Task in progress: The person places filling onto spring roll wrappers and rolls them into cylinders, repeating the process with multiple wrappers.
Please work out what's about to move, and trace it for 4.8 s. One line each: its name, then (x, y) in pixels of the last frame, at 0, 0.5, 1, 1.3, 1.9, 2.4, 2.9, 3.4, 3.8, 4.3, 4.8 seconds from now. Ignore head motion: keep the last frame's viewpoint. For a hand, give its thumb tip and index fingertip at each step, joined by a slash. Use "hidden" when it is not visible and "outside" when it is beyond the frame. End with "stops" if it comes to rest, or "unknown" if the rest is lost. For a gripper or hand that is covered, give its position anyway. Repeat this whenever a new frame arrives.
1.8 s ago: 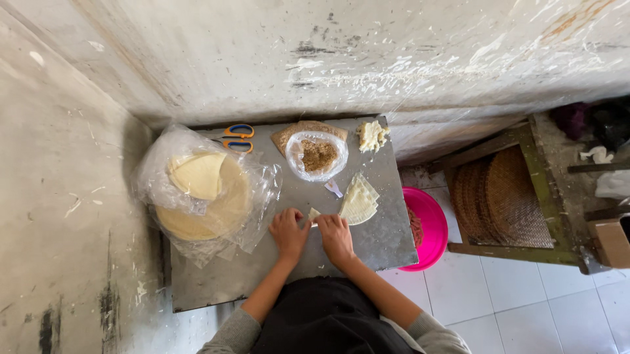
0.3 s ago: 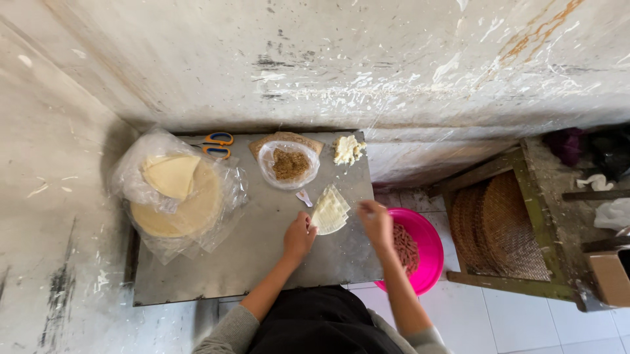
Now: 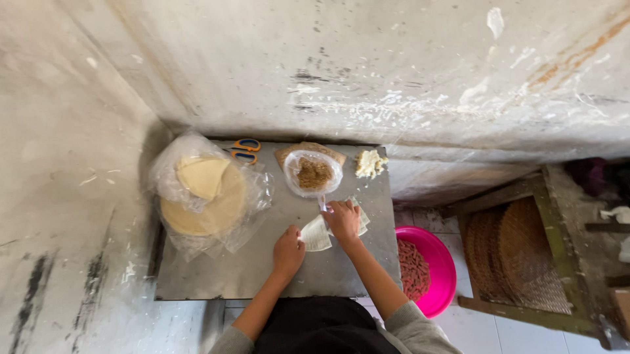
small plastic spoon: (323, 205) (320, 188) (311, 183) (317, 179) (325, 196) (307, 229) (306, 229) (317, 178) (310, 178) (321, 195) (307, 227)
triangular spring roll wrapper: (315, 234) (299, 233) (305, 225) stops
left hand: (300, 241)/(297, 234) (288, 237)/(285, 228) (295, 229)/(292, 221) stops
right hand: (323, 213)/(327, 206) (327, 188)/(328, 185) (318, 179)/(319, 175) (321, 180)/(323, 176) (331, 201)/(331, 198) (319, 231)/(312, 226) (320, 236)/(312, 228) (323, 179)/(323, 176) (317, 178)/(317, 174) (328, 199)/(328, 196) (320, 233)/(312, 225)

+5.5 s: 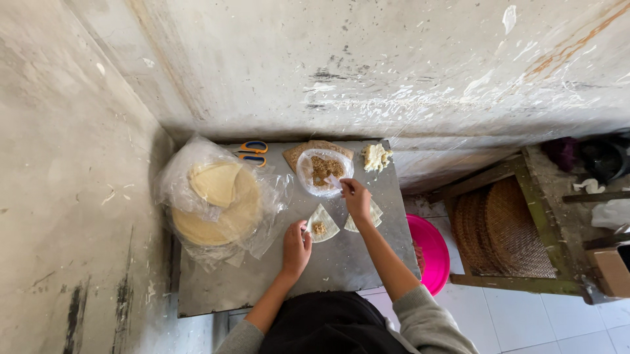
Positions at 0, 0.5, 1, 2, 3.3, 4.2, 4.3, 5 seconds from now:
left hand: (308, 234)/(304, 223) (315, 240)/(308, 225) (312, 243)/(315, 231) (310, 240)/(314, 226) (317, 229)/(311, 223) (316, 222)/(312, 221) (316, 227)/(311, 225) (316, 233)/(312, 231)
right hand: (343, 185)/(341, 180) (331, 230)/(340, 220) (324, 232)/(329, 221) (335, 241)/(323, 224) (325, 226)/(325, 221) (325, 223)/(325, 220) (325, 224)/(327, 221) (328, 229)/(329, 226)

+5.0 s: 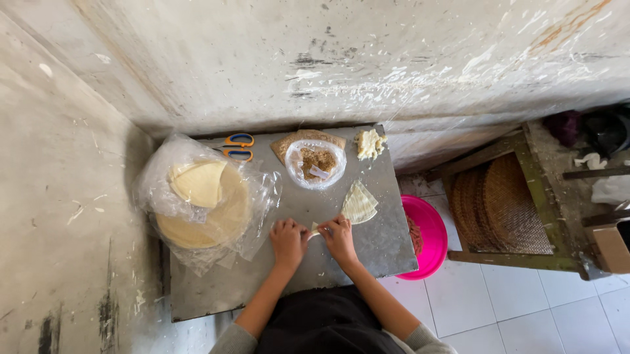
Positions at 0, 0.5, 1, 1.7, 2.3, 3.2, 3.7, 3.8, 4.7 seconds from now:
triangular spring roll wrapper: (314, 231) (310, 224) (311, 222) (341, 216) (353, 211) (364, 211) (365, 213) (365, 213) (431, 260)
triangular spring roll wrapper: (358, 205) (358, 205) (358, 205) (358, 205) (358, 205) (358, 205) (358, 205) (358, 205) (347, 211)
left hand: (309, 231)/(305, 229) (296, 232)/(286, 223) (307, 232)/(292, 223) (341, 222)/(335, 212) (351, 217)/(345, 207) (357, 217)/(351, 206) (359, 218)/(354, 208) (359, 218)/(353, 208) (337, 223)/(328, 223)
right hand: (322, 226)/(323, 223) (326, 235)/(312, 212) (319, 227)/(320, 204) (376, 185)/(370, 169) (386, 208)/(372, 200) (393, 216)/(379, 208) (399, 223)/(382, 214) (401, 224)/(385, 217) (422, 224)/(428, 211)

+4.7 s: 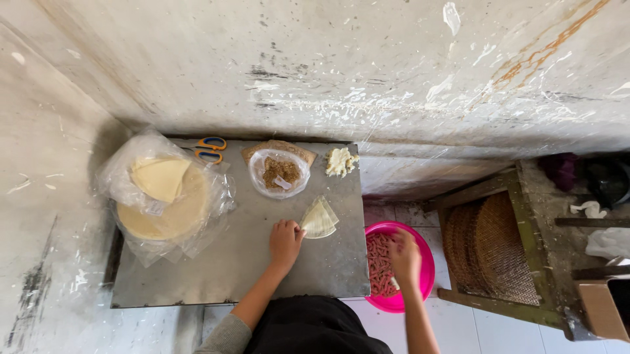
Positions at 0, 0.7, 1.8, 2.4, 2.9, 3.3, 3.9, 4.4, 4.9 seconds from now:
small plastic spoon: (282, 183) (285, 181) (279, 175) (286, 177) (290, 226) (278, 232) (294, 228) (339, 225) (339, 225)
triangular spring roll wrapper: (317, 221) (286, 230) (283, 229) (281, 229) (278, 229) (276, 228) (278, 228) (280, 227) (278, 223)
left hand: (305, 232)/(296, 231) (269, 239)/(266, 231) (273, 238)/(265, 232) (271, 236)/(265, 229) (268, 238)/(261, 229) (267, 239)/(259, 227) (267, 241)/(259, 228) (271, 249)/(265, 232) (270, 243)/(270, 238)
right hand: (391, 244)/(399, 232) (295, 187)/(294, 180) (283, 175)/(283, 171) (292, 179)/(292, 176) (298, 225)/(297, 221) (290, 236)/(284, 228) (301, 232)/(296, 220) (300, 232)/(306, 225) (280, 237)/(284, 225)

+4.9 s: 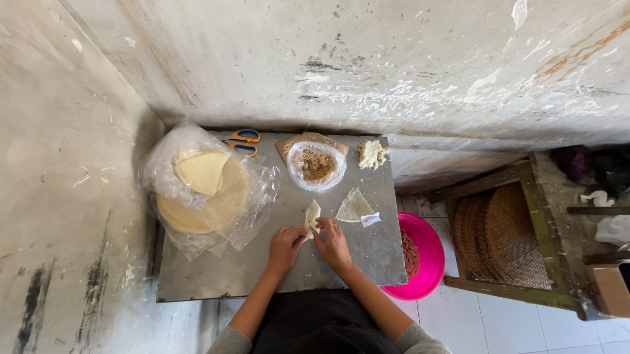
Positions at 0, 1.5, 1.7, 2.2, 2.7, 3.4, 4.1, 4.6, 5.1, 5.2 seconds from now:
small plastic spoon: (370, 219) (370, 219) (370, 219) (370, 219) (370, 219) (370, 219) (370, 222) (365, 192) (316, 172) (313, 174)
triangular spring roll wrapper: (312, 218) (315, 215) (316, 214) (318, 225) (314, 215) (355, 236) hidden hidden hidden hidden
triangular spring roll wrapper: (353, 206) (353, 206) (353, 206) (353, 206) (353, 206) (353, 206) (357, 208) (341, 219) (323, 225) (323, 226)
left hand: (306, 239)/(305, 233) (308, 222)/(305, 219) (309, 223)/(308, 219) (313, 228)/(308, 228) (294, 224)/(283, 218) (324, 232)/(316, 223) (345, 213)/(340, 207) (327, 222)/(323, 215) (313, 231)/(305, 224) (316, 231)/(306, 224)
right hand: (315, 232)/(319, 220) (318, 226)/(318, 221) (315, 227)/(317, 221) (322, 226)/(322, 225) (326, 224)/(321, 201) (360, 242)/(356, 227) (383, 225)/(379, 212) (373, 201)/(375, 192) (323, 171)/(320, 173) (320, 173)/(317, 172)

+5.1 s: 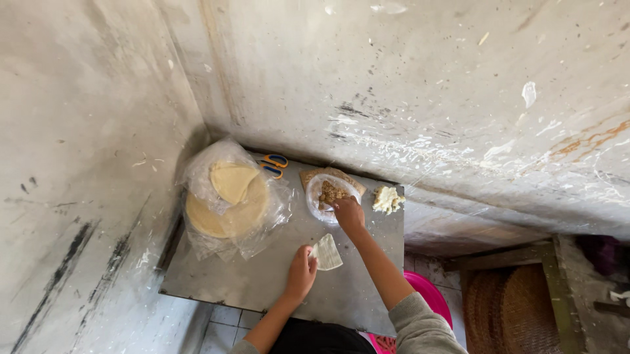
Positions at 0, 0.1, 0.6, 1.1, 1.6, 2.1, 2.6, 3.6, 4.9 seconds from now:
small plastic spoon: (330, 206) (327, 207) (330, 202) (337, 236) (325, 254) (333, 252) (359, 242) stops
right hand: (336, 206)/(334, 207) (333, 206)/(331, 206) (337, 207)/(337, 202) (344, 241)/(344, 235) (336, 262)/(331, 257) (343, 256)/(340, 250) (344, 259)/(351, 252) (325, 254)/(328, 248) (327, 252)/(327, 246)

